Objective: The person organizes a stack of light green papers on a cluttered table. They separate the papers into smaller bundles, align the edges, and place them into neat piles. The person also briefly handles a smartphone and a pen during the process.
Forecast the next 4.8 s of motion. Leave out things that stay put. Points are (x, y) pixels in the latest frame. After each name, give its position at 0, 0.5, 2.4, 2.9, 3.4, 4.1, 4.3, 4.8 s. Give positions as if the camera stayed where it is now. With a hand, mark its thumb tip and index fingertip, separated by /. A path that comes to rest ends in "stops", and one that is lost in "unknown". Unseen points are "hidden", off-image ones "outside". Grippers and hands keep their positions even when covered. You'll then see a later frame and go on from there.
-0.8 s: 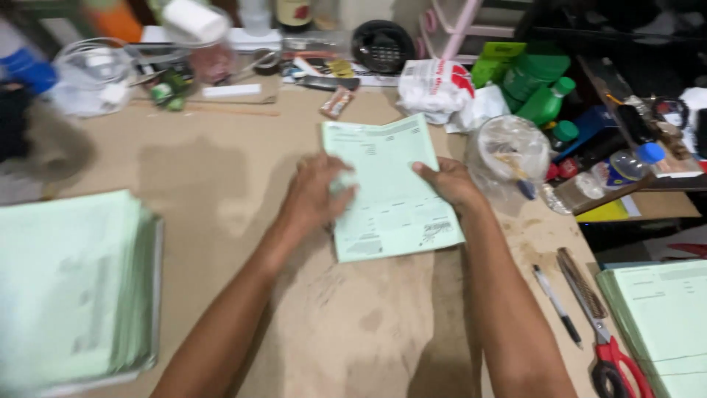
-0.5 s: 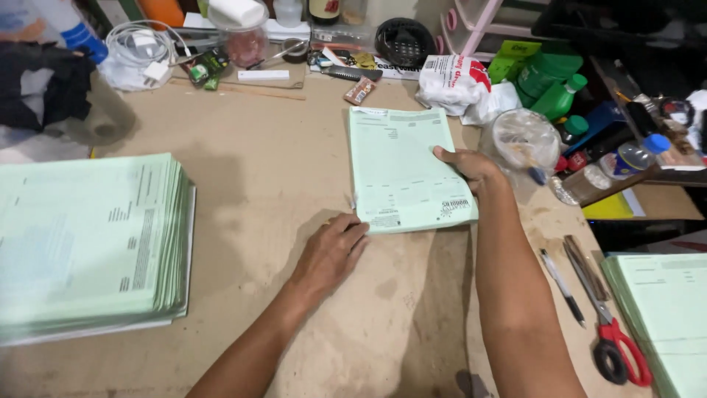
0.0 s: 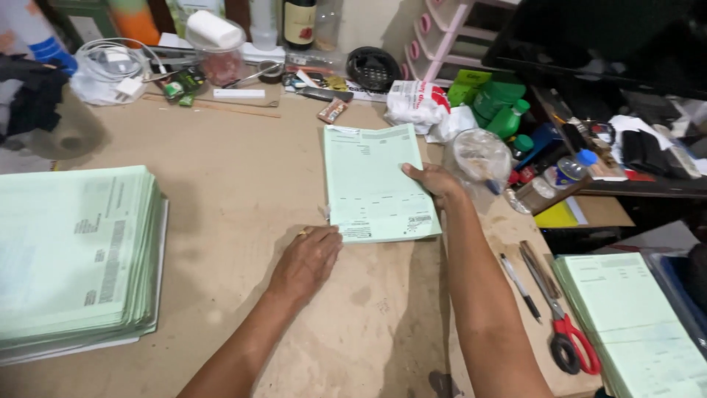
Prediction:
left hand: (337, 250)/(341, 245) (343, 248)/(347, 243) (46, 304)/(50, 267) (43, 314)/(46, 276) (93, 310)/(69, 269) (94, 302)/(68, 260) (89, 302)/(62, 257) (307, 182)/(294, 163)
right hand: (397, 166)/(400, 169) (424, 189)/(429, 181) unknown

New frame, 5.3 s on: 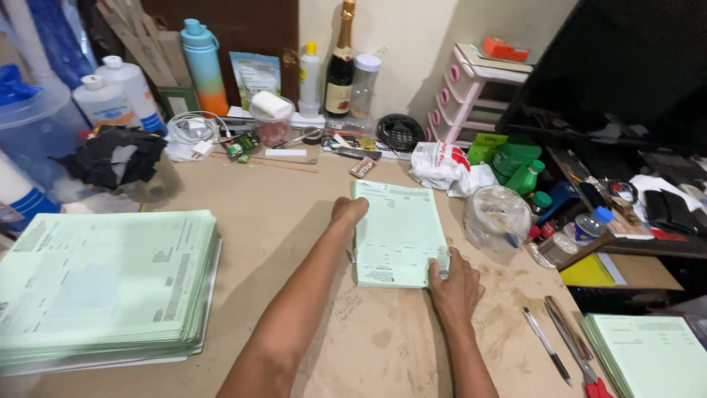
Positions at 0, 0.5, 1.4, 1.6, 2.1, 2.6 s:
thin bundle of light green forms: (399, 233) (400, 233) (409, 223) (404, 223) (404, 234) (402, 234)
left hand: (364, 205)/(349, 203) (373, 210)/(359, 207) (379, 207)/(372, 190) (373, 209)/(365, 197) (367, 217)/(357, 208) (362, 215)/(354, 211)
right hand: (434, 261)/(452, 251) (434, 261)/(450, 251) (437, 249)/(463, 236) (435, 244)/(453, 228) (424, 230)/(449, 227) (417, 237)/(427, 233)

